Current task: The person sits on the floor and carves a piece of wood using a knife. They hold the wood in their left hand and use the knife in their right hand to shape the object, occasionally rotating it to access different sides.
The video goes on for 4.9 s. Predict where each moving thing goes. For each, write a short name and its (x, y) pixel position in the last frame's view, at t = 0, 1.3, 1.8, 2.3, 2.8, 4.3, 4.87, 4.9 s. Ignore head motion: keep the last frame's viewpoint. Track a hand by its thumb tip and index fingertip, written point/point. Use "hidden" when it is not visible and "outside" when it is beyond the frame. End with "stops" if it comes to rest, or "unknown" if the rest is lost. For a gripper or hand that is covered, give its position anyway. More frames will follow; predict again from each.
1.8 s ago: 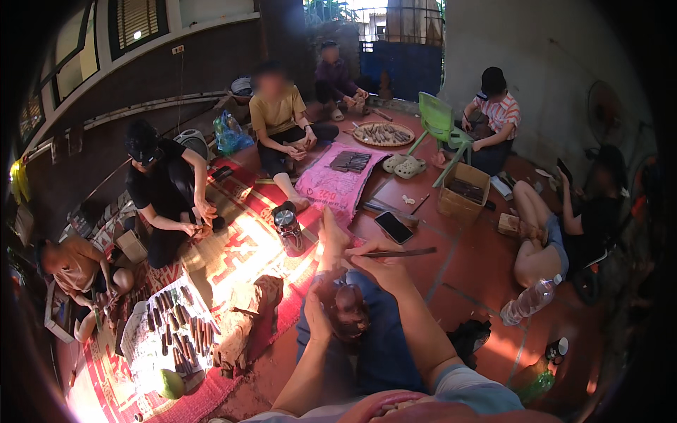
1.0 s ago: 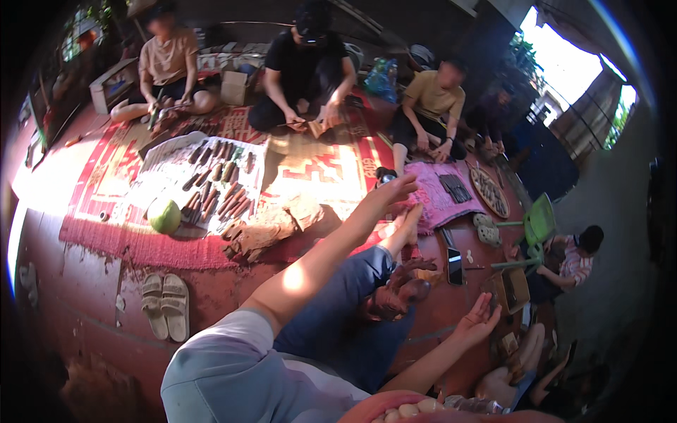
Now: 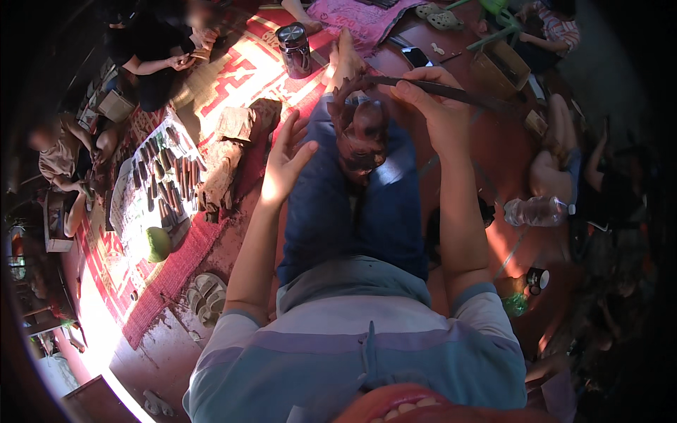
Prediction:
dark wooden carving: (360, 132) (361, 136) (361, 137) (362, 131) (383, 102) (373, 127) (360, 116) (359, 119)
long flat carving knife: (439, 90) (401, 85) (389, 83) (463, 100) (590, 77) (435, 105) (424, 62) (419, 66)
left hand: (316, 145)/(299, 117) (354, 99)/(357, 81) (357, 100)/(358, 81) (336, 113)/(346, 105) unknown
right hand: (405, 86)/(407, 77) (369, 79)/(375, 78) (367, 79)/(371, 79) (422, 88)/(423, 91) (596, 80)/(579, 68) (390, 91)/(388, 85) (378, 74)/(384, 65) (372, 77)/(378, 68)

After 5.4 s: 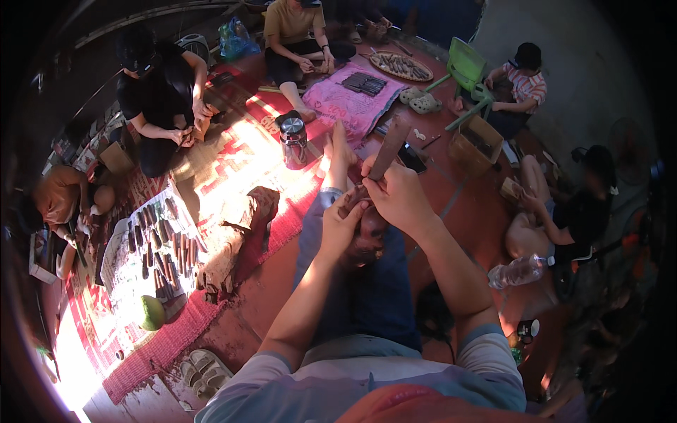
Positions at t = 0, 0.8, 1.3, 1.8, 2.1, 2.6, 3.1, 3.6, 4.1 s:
long flat carving knife: (385, 157) (389, 169) (377, 164) (385, 147) (368, 153) (383, 132) (371, 127) (349, 125) (348, 111)
right hand: (367, 181)/(368, 174) (368, 184)/(371, 179) (365, 182)/(368, 174) (372, 174)/(372, 167) (368, 178)/(367, 169) (367, 170)/(370, 160) (367, 171)/(368, 162) (362, 168)/(362, 160) (345, 159)/(357, 159)

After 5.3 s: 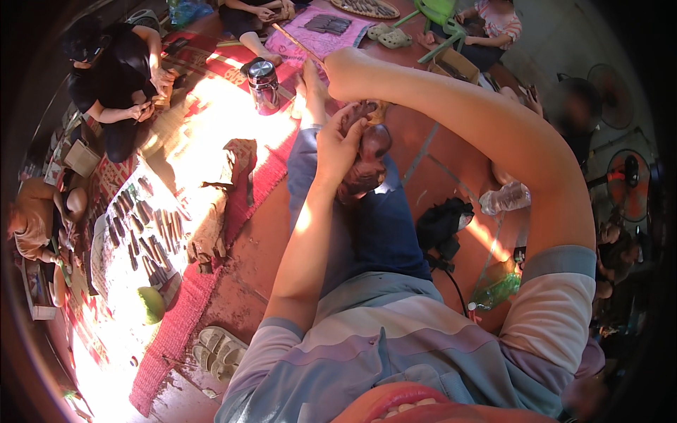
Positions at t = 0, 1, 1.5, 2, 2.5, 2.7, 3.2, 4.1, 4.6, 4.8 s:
long flat carving knife: (301, 45) (389, 64) (390, 92) (400, 101) (411, 88) (401, 74) (392, 72) (411, 87) (407, 78) (398, 75)
right hand: (327, 85)/(339, 82) (361, 100)/(368, 93) (361, 107)/(367, 102) (368, 109)/(372, 105) (368, 108)/(371, 103) (364, 105)/(369, 100) (361, 102)/(366, 96) (365, 106)/(370, 104) stops

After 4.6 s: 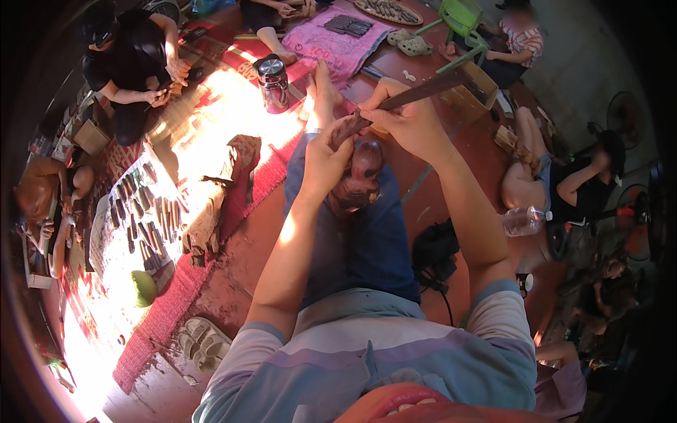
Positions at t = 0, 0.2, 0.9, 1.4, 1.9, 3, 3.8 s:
long flat carving knife: (414, 93) (404, 89) (422, 106) (414, 86) (411, 79) (466, 129) (455, 188)
left hand: (358, 135)/(358, 121) (358, 136)/(357, 123) (359, 137)/(354, 119) (361, 136)/(359, 117) (355, 137)/(355, 117) (338, 150)/(334, 128) (364, 262)/(361, 257)
right hand: (366, 119)/(371, 116) (366, 120)/(368, 117) (374, 116)/(381, 112) (376, 108)/(383, 106) (376, 105)/(384, 104) (419, 122)/(426, 123) (434, 174)/(434, 169)

